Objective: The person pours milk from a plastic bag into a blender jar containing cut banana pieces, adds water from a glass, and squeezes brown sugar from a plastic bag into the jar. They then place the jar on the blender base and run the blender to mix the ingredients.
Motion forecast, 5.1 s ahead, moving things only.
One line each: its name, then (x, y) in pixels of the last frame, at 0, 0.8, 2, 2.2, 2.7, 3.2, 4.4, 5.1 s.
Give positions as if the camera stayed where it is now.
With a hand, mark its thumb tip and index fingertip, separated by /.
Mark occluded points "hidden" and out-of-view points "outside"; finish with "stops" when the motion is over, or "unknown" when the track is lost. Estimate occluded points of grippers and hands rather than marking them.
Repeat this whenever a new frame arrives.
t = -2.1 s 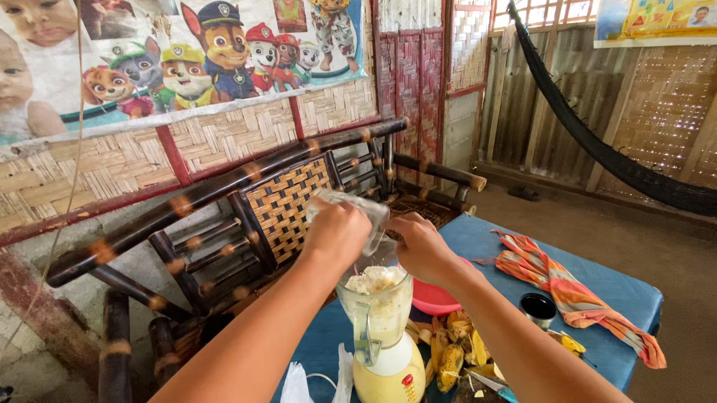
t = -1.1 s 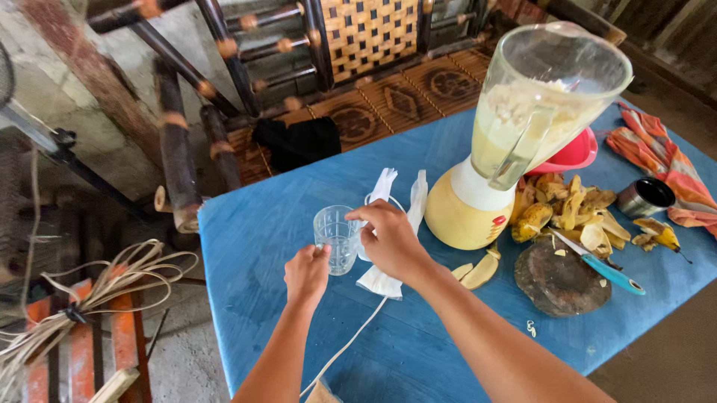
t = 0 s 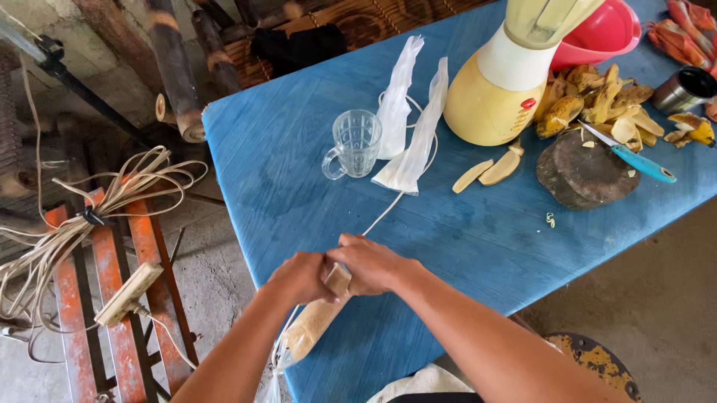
plastic bag of brown sugar: (317, 316) (398, 242) outside outside outside outside outside outside
left hand: (335, 305)/(322, 277) (381, 268)/(374, 237) outside outside outside outside outside outside
right hand: (348, 291)/(331, 266) (419, 244)/(397, 215) outside outside outside outside outside outside

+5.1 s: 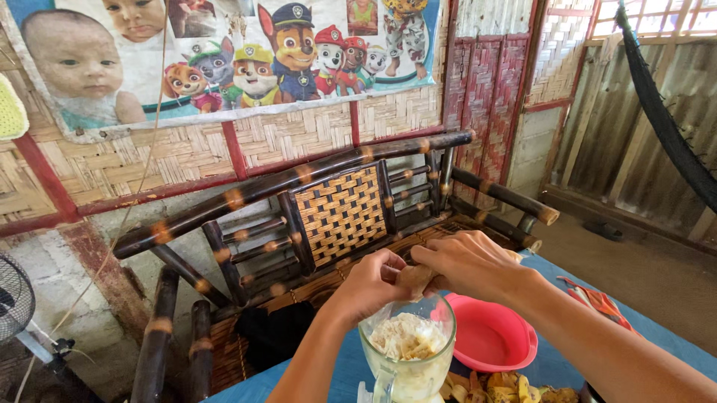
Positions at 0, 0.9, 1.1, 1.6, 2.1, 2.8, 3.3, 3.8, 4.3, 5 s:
plastic bag of brown sugar: (417, 278) (416, 277) (415, 278) (417, 282) (415, 287) (402, 282) (402, 283) (411, 282) (419, 281) (415, 274)
left hand: (411, 296)/(404, 271) (417, 296)/(406, 267) (413, 292)/(406, 267) (414, 295)/(405, 269) (401, 293)/(404, 265) (389, 289)/(393, 267) (388, 293)/(390, 272) (411, 296)/(403, 275) (403, 295)/(398, 270) (392, 290)/(382, 252)
right hand: (429, 297)/(423, 263) (432, 295)/(434, 274) (429, 295)/(429, 275) (444, 281)/(430, 267) (434, 307)/(422, 269) (414, 302)/(416, 279) (402, 310)/(412, 285) (420, 303)/(420, 281) (414, 304)/(414, 274) (417, 295)/(418, 267)

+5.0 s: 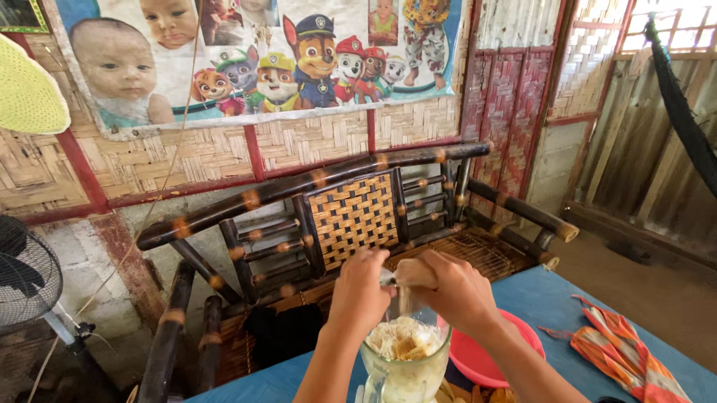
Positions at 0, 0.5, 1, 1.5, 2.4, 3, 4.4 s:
plastic bag of brown sugar: (414, 274) (418, 281) (413, 271) (401, 271) (399, 288) (409, 265) (423, 294)
left hand: (391, 288)/(384, 251) (389, 298)/(390, 263) (390, 292)/(387, 260) (377, 287)/(375, 255) (382, 306)/(381, 277) (397, 284)/(396, 257) (414, 304)/(414, 289)
right hand: (415, 294)/(417, 268) (419, 294)/(422, 268) (411, 285)/(419, 263) (399, 291)/(400, 262) (394, 306)/(396, 274) (410, 283)/(409, 252) (423, 320)/(430, 294)

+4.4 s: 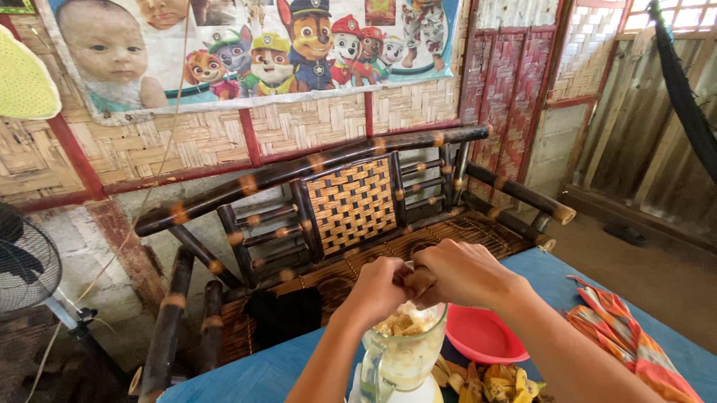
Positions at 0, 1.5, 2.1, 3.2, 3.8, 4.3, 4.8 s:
plastic bag of brown sugar: (420, 280) (414, 259) (421, 254) (401, 245) (398, 266) (407, 271) (413, 270)
left hand: (412, 290)/(411, 276) (397, 254)/(397, 245) (411, 274)/(409, 248) (395, 254)/(388, 230) (376, 276)/(377, 260) (402, 293)/(397, 270) (403, 284)/(396, 265)
right hand: (421, 306)/(428, 280) (433, 282)/(406, 242) (431, 271)/(429, 248) (428, 254)/(416, 236) (401, 293)/(390, 259) (412, 292)/(411, 269) (416, 293)/(426, 279)

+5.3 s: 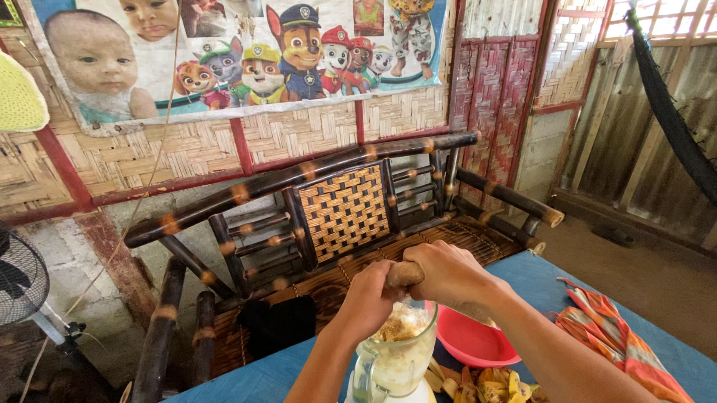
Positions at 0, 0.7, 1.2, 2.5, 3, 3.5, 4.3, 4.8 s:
plastic bag of brown sugar: (407, 274) (406, 263) (381, 265) (415, 297) (419, 287) (414, 266) (413, 265) (401, 265)
left hand: (394, 293)/(398, 271) (402, 276)/(398, 252) (372, 277)/(370, 253) (414, 325)/(407, 286) (412, 304)/(404, 274) (406, 280)/(403, 261) (408, 282)/(404, 260) (395, 275)/(387, 257)
right hand: (415, 295)/(416, 276) (419, 279)/(418, 262) (392, 273)/(385, 252) (427, 314)/(420, 289) (415, 292)/(435, 287) (419, 280)/(421, 264) (409, 281)/(426, 273) (409, 290)/(405, 264)

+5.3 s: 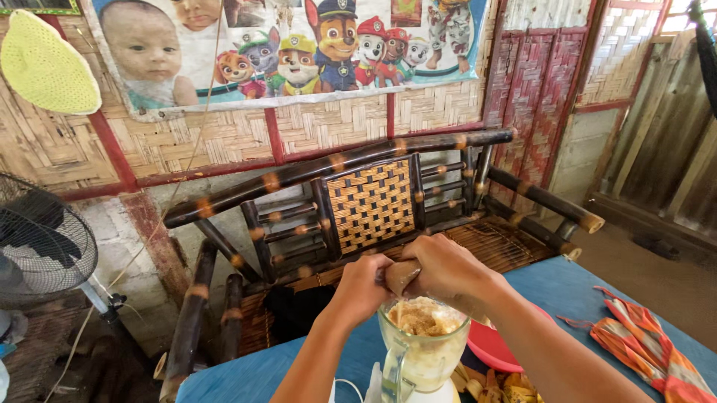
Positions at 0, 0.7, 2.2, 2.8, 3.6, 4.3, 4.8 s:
plastic bag of brown sugar: (403, 276) (412, 288) (419, 244) (429, 261) (450, 284) (446, 283) (449, 276)
left hand: (398, 292)/(396, 269) (391, 298)/(397, 270) (414, 256)/(410, 239) (422, 275)/(417, 259) (426, 289)/(421, 272) (414, 287)/(419, 269) (422, 279)/(426, 255)
right hand: (409, 296)/(403, 271) (421, 309)/(420, 287) (420, 257)/(425, 242) (435, 281)/(438, 267) (427, 293)/(435, 273) (433, 299)/(437, 282) (447, 292)/(434, 262)

